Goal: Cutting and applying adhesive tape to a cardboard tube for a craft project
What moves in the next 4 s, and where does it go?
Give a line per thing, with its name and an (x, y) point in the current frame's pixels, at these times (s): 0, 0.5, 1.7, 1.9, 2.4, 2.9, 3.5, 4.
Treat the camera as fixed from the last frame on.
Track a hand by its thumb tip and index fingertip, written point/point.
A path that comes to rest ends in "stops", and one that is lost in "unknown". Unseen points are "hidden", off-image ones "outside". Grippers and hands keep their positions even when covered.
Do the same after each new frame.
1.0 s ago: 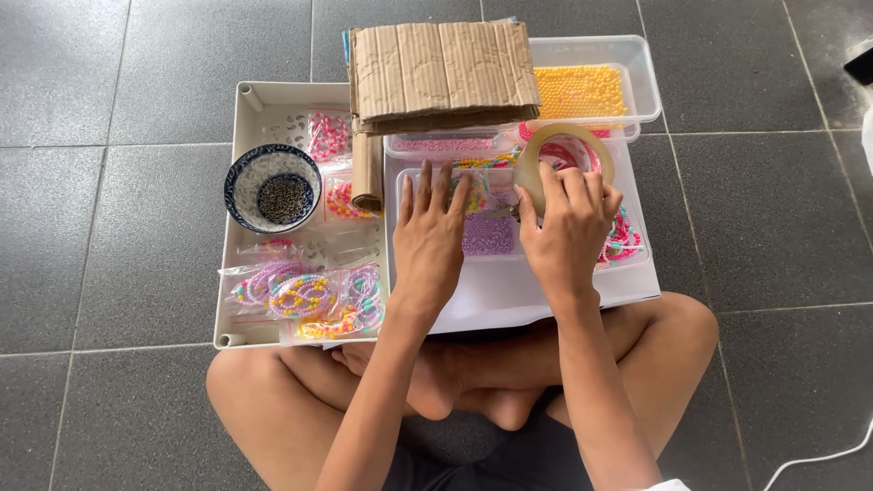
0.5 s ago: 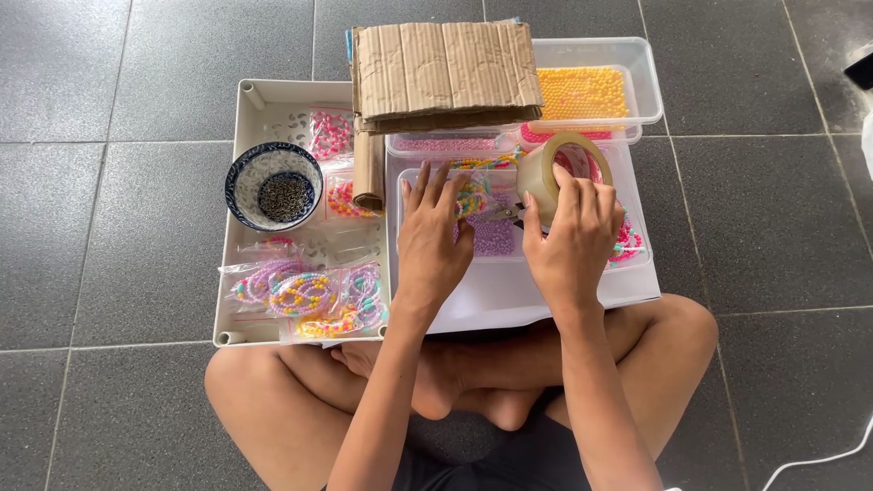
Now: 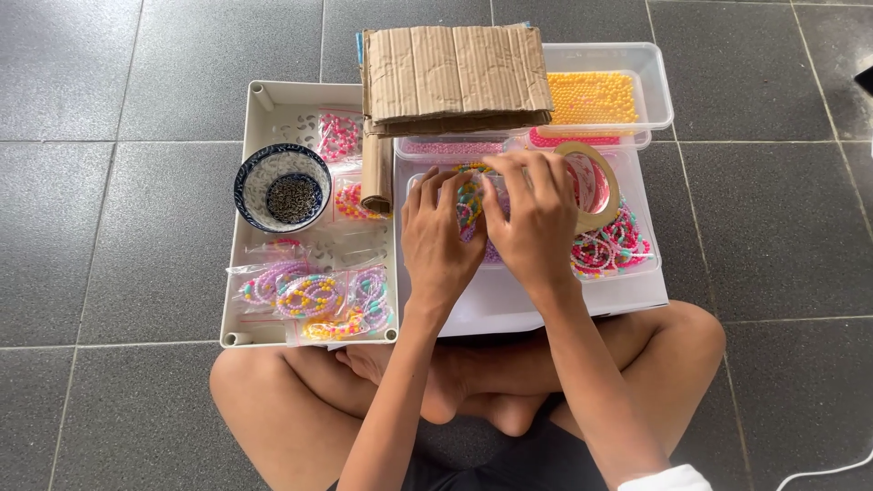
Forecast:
small plastic bag of multicolored bead bracelets: (468, 206) (465, 212) (470, 211) (471, 210) (470, 205) (423, 199) (309, 221) (317, 206)
corrugated cardboard piece with printed back: (457, 71) (457, 71) (458, 77) (460, 78) (424, 107) (468, 164) (450, 184) (428, 221)
left hand: (486, 219)/(470, 175) (489, 220)/(468, 180) (493, 218)/(471, 178) (494, 217)/(472, 178) (490, 220)/(470, 178) (441, 199)/(406, 165) (312, 221)/(268, 215) (327, 206)/(290, 196)
right hand: (486, 178)/(484, 159) (465, 137)/(461, 130) (468, 121)/(458, 102) (471, 118)/(462, 103) (499, 131)/(488, 118) (531, 171)/(523, 137) (499, 196)/(476, 169) (451, 261)/(426, 245)

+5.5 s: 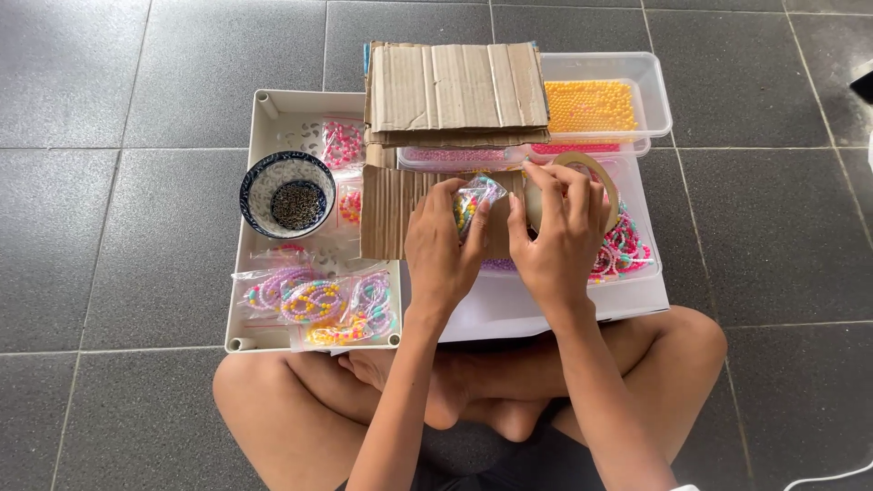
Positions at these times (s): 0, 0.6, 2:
roll of clear packing tape: (572, 196) (573, 197) (608, 187)
right hand: (510, 193)/(520, 163) (522, 210)/(556, 193) (562, 198)/(599, 161)

